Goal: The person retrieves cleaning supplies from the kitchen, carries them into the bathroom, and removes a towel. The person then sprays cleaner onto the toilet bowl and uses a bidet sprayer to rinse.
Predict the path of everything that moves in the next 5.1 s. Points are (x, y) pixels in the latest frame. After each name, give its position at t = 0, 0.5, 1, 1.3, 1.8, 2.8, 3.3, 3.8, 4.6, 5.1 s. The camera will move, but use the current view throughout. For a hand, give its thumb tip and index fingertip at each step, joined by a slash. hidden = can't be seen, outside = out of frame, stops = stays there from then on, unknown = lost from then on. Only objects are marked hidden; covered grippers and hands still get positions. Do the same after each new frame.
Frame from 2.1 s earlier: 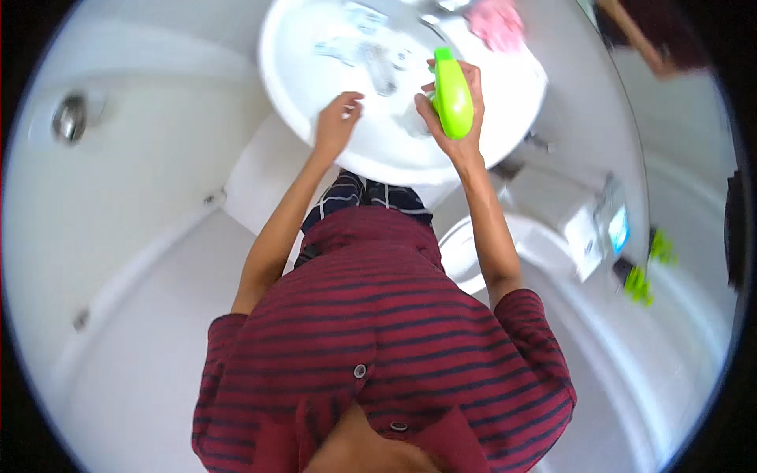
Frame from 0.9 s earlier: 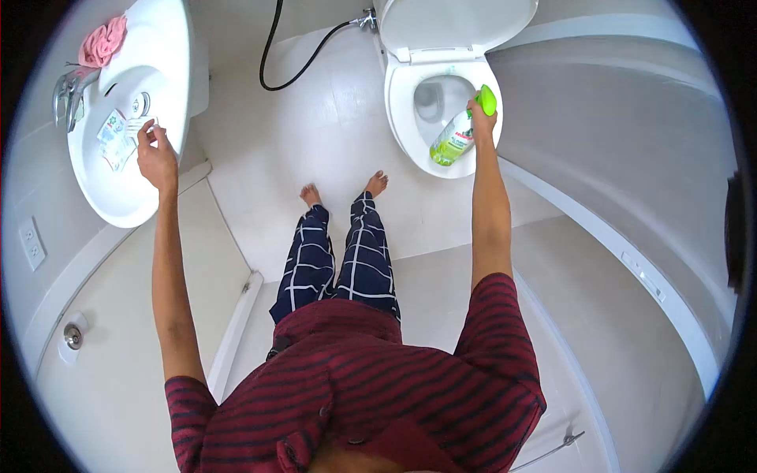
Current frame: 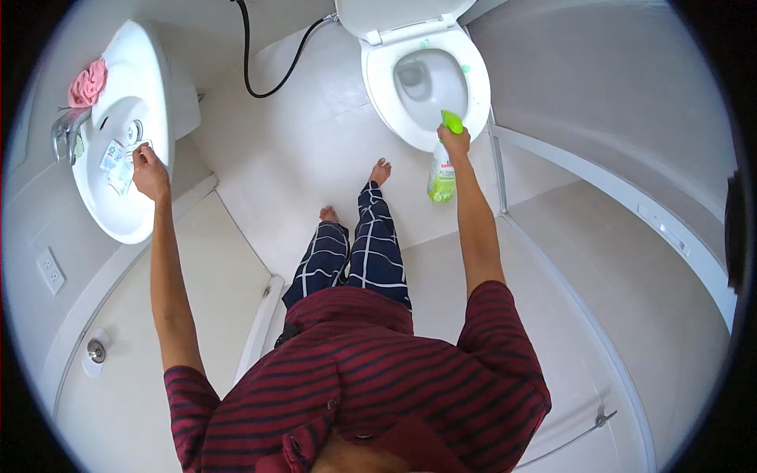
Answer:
spray bottle with green trigger: (444, 168) (445, 168) (467, 163) (446, 147) (83, 180) (123, 174) (125, 173) (125, 179) (118, 181) (116, 183)
chrome faucet lever: (63, 132) (63, 132) (63, 132) (63, 132) (69, 152) (70, 136) stops
left hand: (144, 147)/(146, 144) (144, 148)/(146, 146) (144, 148)/(147, 145) (147, 150)/(144, 148) (51, 177)/(40, 170) (109, 173)/(117, 171) (103, 164)/(109, 159) (100, 171)/(108, 159) (96, 174)/(103, 159) (96, 180)/(102, 164)
right hand: (441, 129)/(445, 128) (436, 130)/(441, 130) (464, 125)/(471, 122) (444, 112)/(459, 102) (80, 182)/(68, 166) (110, 186)/(116, 164) (128, 183)/(124, 156) (119, 188)/(119, 161) (107, 193)/(112, 176) (107, 196)/(110, 177)

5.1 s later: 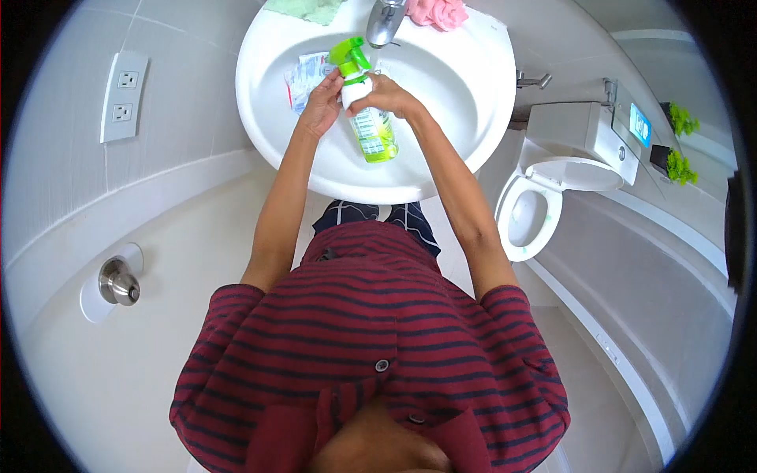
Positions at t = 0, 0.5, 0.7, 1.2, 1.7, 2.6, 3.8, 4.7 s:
spray bottle with green trigger: (369, 114) (380, 120) (379, 120) (377, 105) (374, 103) (357, 129) (351, 122) (382, 101)
left hand: (344, 77)/(351, 68) (365, 72)/(363, 68) (372, 69)/(370, 65) (351, 46)/(350, 40) (355, 46)/(349, 38) (349, 77)/(363, 69) (358, 89)/(356, 78) (369, 63)/(376, 61)
right hand: (352, 114)/(351, 92) (360, 119)/(375, 90) (360, 117)/(379, 87) (360, 106)/(384, 74) (359, 103)/(383, 73) (350, 127)/(344, 103) (337, 126)/(357, 92) (369, 67)/(386, 63)

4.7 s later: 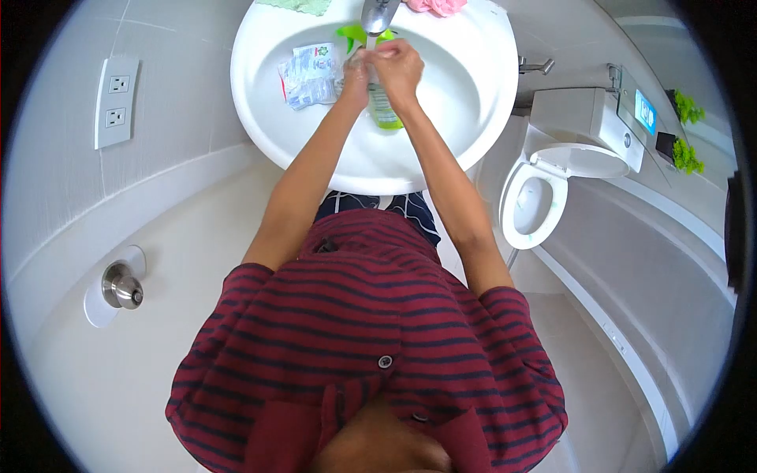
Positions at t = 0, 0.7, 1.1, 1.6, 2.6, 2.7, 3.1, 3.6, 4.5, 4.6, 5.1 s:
spray bottle with green trigger: (381, 90) (372, 96) (447, 119) (536, 257) (538, 242) (530, 243) (524, 279) (567, 257) (562, 210) (549, 227) (516, 304)
chrome faucet lever: (380, 7) (379, 14) outside stops
left hand: (365, 52)/(373, 49) outside (386, 8)/outside (449, 152)/(427, 124) (437, 147)/(424, 134) (433, 144)/(422, 131) (430, 144)/(421, 134) (430, 143)/(422, 134) (428, 143)/(424, 136) (430, 144)/(424, 137) (429, 143)/(417, 134)
right hand: (365, 56)/(383, 51) (345, 64)/(366, 49) (458, 87)/(464, 77) (540, 245)/(548, 234) (550, 224)/(551, 222) (542, 224)/(543, 220) (540, 262)/(539, 260) (585, 242)/(585, 240) (570, 189)/(570, 184) (557, 202)/(557, 202) (533, 293)/(535, 290)

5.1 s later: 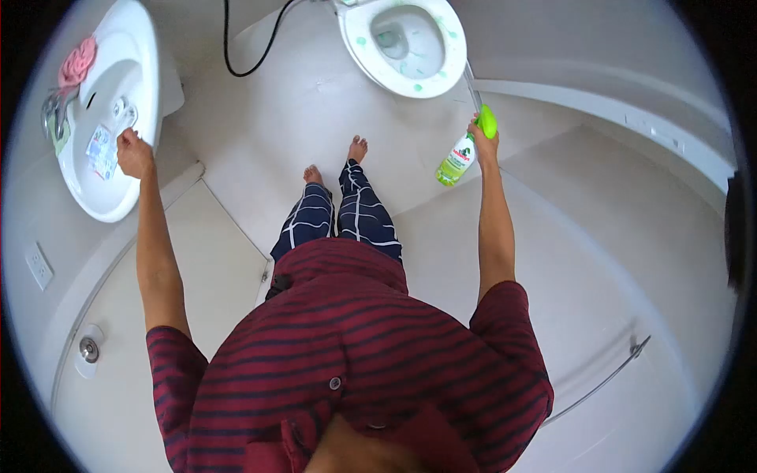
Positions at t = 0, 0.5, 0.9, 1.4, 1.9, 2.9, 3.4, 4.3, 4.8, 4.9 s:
spray bottle with green trigger: (460, 156) (476, 233) (438, 264) (401, 267) (418, 244) (227, 177) (230, 255) (170, 258) (68, 169) (77, 133)
left hand: (127, 130)/(130, 129) (128, 133)/(130, 134) (135, 126)/(133, 127) (181, 76)/(168, 83) (174, 69)/(165, 69) (272, 319)/(267, 317) (301, 325)/(301, 321) (190, 276)/(168, 272) (116, 173)/(96, 179) (121, 165)/(112, 174)
right hand: (472, 126)/(474, 120) (501, 216)/(501, 213) (466, 253)/(467, 252) (428, 257)/(428, 258) (436, 224)/(442, 223) (209, 181)/(205, 172) (230, 265)/(220, 261) (171, 259)/(158, 255) (67, 155)/(56, 148) (75, 127)/(68, 118)

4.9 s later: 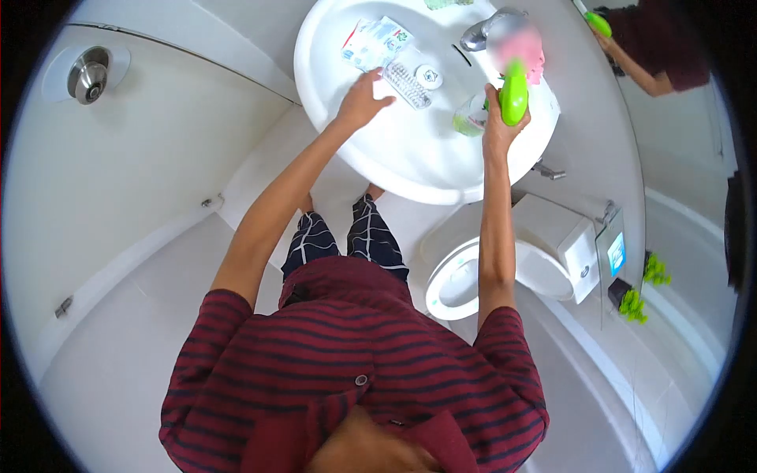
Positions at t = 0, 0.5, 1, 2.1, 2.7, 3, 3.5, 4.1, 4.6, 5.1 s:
spray bottle with green trigger: (488, 108) (466, 253) stops
plastic cleaner refill pouch: (376, 44) (391, 39) (194, 136) (451, 212) (558, 277) (575, 308) (517, 315) (487, 378) (390, 447) (389, 461)
left hand: (395, 101)/(381, 70) (377, 37)/(367, 37) (186, 158)/(189, 138) (234, 270)/(231, 261) (317, 307)/(315, 295) (326, 303)/(323, 289) (363, 318)/(362, 301) (357, 318)/(363, 304) (381, 342)/(390, 329) (391, 373)/(398, 362)
right hand: (491, 87)/(506, 77) (464, 119)/(495, 119) (216, 149)/(219, 126) (462, 235)/(467, 229) (552, 296)/(554, 294) (565, 321)/(567, 318) (514, 328)/(516, 325) (474, 386)/(476, 384) (384, 451)/(384, 449) (384, 461)/(384, 465)

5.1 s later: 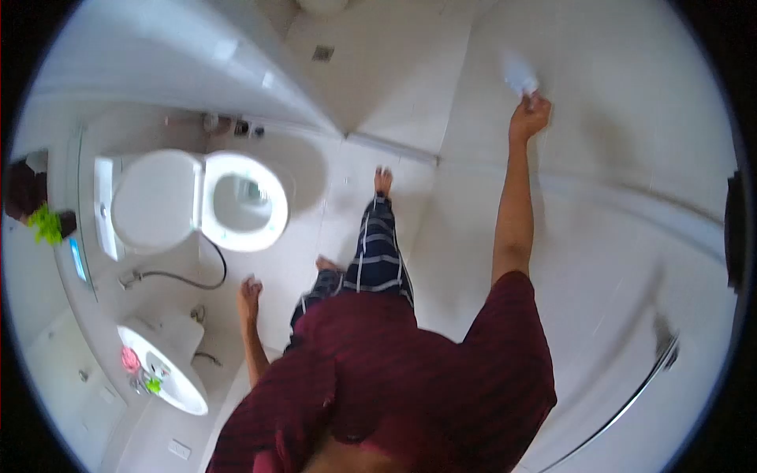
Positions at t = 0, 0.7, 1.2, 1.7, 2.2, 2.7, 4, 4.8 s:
plastic cleaner refill pouch: (520, 77) outside outside (521, 8) outside (500, 61) (80, 211) (102, 344)
left hand: (259, 283)/(252, 276) (280, 272)/(275, 269) (284, 265)/(280, 263) (319, 188)/(314, 183) (296, 221)/(293, 217) (276, 269)/(272, 265) (170, 333)/(165, 329) (179, 369)/(179, 366)
right hand: (523, 91)/(532, 86) outside outside (533, 8)/(537, 14) outside (472, 71)/(475, 66) (69, 198)/(66, 189) (96, 351)/(93, 349)

